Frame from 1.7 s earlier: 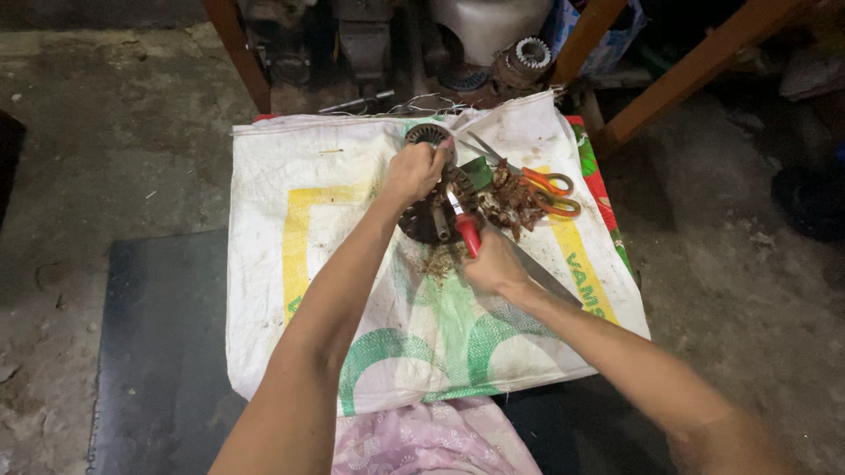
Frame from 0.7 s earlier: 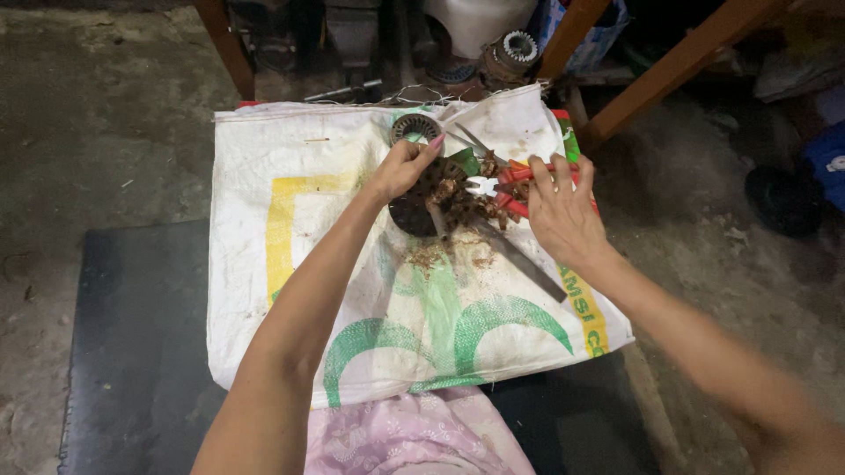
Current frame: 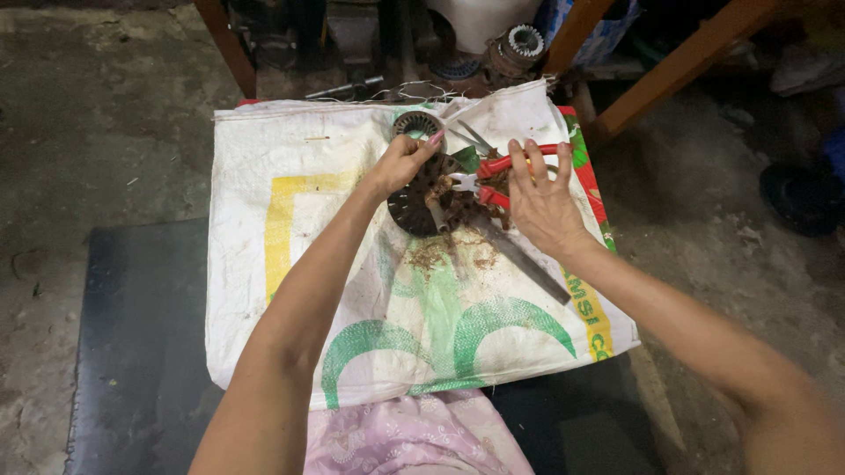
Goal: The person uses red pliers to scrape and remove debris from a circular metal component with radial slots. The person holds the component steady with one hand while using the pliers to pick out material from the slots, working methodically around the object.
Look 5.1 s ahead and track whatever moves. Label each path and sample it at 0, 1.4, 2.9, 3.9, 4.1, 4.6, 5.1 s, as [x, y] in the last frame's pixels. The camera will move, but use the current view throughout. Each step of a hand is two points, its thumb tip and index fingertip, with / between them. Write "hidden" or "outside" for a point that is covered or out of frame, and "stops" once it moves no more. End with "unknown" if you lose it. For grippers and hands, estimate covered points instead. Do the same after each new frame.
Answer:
red-handled pliers: [499, 182] [487, 231] [495, 226] [492, 219] [491, 213] [489, 216] [490, 223]
round slotted metal stator with shaft: [425, 198] [430, 220] stops
left hand: [438, 143]/[421, 170] [414, 165]/[403, 187] stops
right hand: [519, 196]/[522, 175] [496, 254]/[508, 225] [518, 245]/[510, 223] [507, 235]/[514, 221] [508, 232]/[514, 214] [510, 226]/[513, 217] [515, 238]/[516, 211]

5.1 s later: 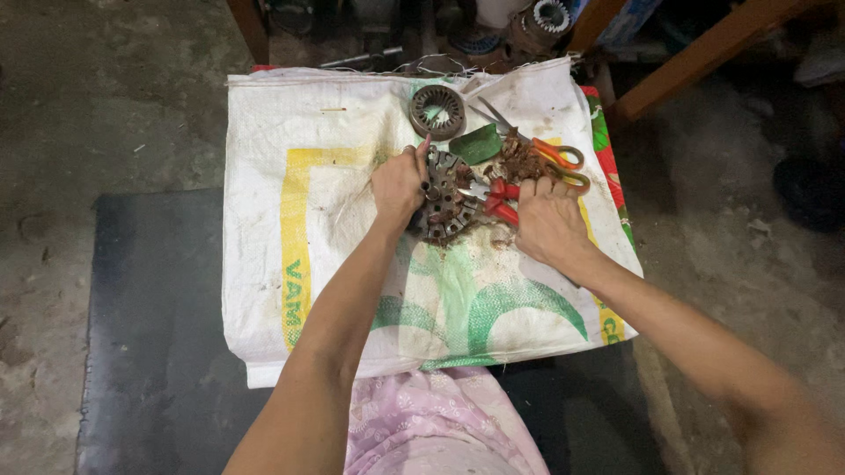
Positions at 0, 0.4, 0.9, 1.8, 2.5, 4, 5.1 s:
red-handled pliers: [506, 202] [508, 203] [508, 214] [533, 199] [559, 208] [509, 192] [500, 228]
right hand: [530, 218]/[533, 190] [536, 225]/[532, 203] [537, 232]/[501, 221] [542, 211]/[518, 210] [563, 219]/[541, 215] [498, 207]/[512, 210] [493, 248]/[521, 247]

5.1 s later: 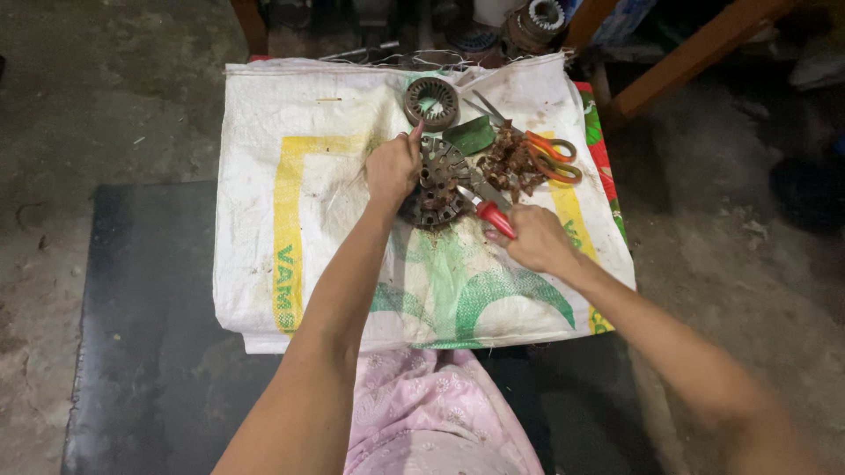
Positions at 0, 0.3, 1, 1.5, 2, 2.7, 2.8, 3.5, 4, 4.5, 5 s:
red-handled pliers: [496, 219] [491, 222] [511, 192] [509, 187] [503, 203] [503, 199] [505, 204] [495, 201] [504, 197] [496, 207] [488, 216]
right hand: [489, 238]/[517, 238] [490, 239]/[507, 238] [527, 219]/[528, 210] [523, 212]/[520, 204] [514, 229]/[515, 224] [514, 218]/[512, 203] [519, 231]/[516, 207] [509, 230]/[518, 222] [513, 222]/[502, 207] [513, 234]/[507, 222] [510, 243]/[510, 214]

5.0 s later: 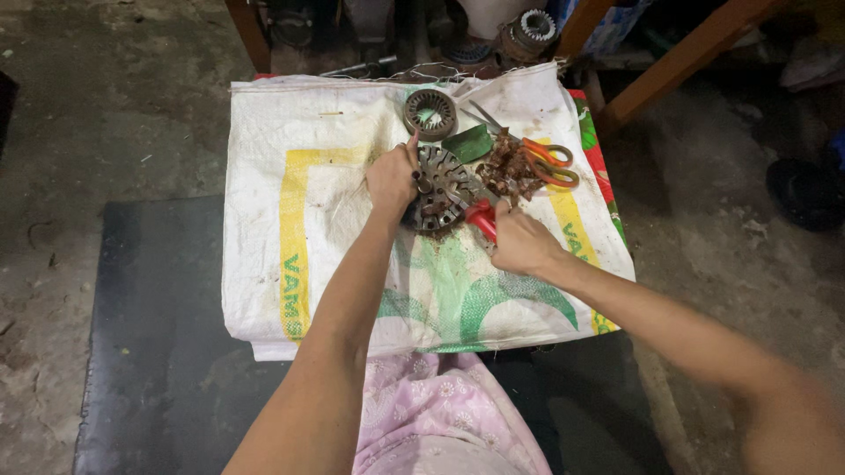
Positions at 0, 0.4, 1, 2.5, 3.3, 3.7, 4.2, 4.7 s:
red-handled pliers: [486, 222] [495, 195] [496, 196] [500, 203] [497, 206] [503, 201] [500, 198] [501, 205]
right hand: [508, 247]/[507, 219] [516, 197]/[509, 179] [532, 219]/[525, 198] [512, 222]/[520, 205] [509, 225]/[517, 200] [530, 216]/[510, 196] [532, 215]/[504, 200] [527, 225]/[524, 213]

